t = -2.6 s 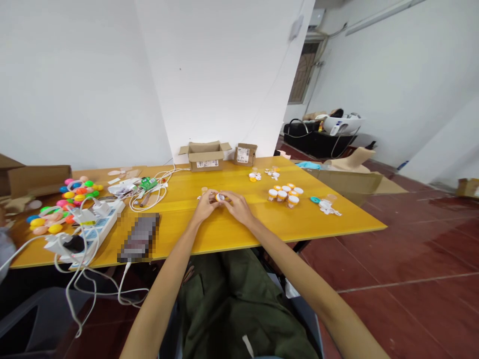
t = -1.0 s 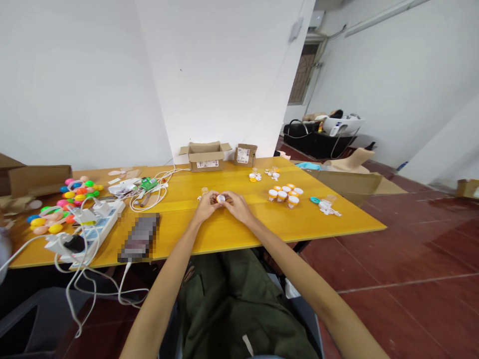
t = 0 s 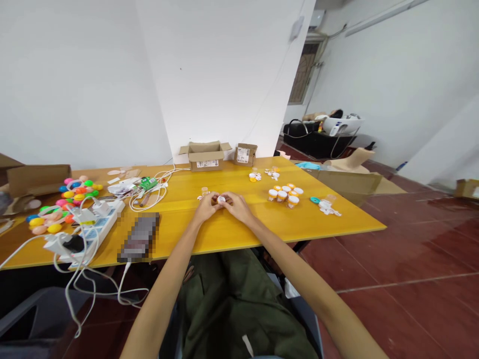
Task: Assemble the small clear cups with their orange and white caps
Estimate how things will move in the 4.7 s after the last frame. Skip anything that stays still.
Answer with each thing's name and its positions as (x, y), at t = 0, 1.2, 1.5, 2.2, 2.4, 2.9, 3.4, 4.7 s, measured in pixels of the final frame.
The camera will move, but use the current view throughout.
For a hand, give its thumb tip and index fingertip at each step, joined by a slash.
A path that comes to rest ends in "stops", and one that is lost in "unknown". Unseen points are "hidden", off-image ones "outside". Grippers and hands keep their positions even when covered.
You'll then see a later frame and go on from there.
left hand: (222, 205)/(222, 200) (222, 206)/(220, 203) (221, 205)/(220, 203) (220, 205)/(219, 204) (219, 206)/(220, 204) (220, 205)/(219, 205) (222, 205)/(219, 205) (198, 199)/(202, 192)

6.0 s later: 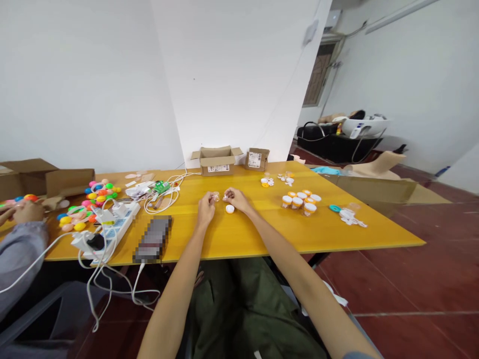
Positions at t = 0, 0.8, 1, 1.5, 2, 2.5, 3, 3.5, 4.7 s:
right hand: (222, 201)/(223, 198) (224, 192)/(226, 192) (222, 193)/(223, 193) (219, 194)/(221, 195) stops

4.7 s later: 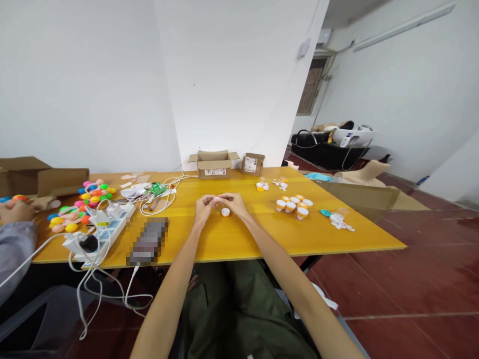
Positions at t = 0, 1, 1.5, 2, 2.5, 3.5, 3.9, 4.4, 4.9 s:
left hand: (219, 199)/(216, 199) (220, 200)/(215, 200) (219, 199)/(216, 199) (216, 198)/(215, 199) (208, 206)/(207, 206) (219, 202)/(217, 201) (216, 199)/(214, 199) (217, 198)/(214, 200) (223, 205)/(218, 196)

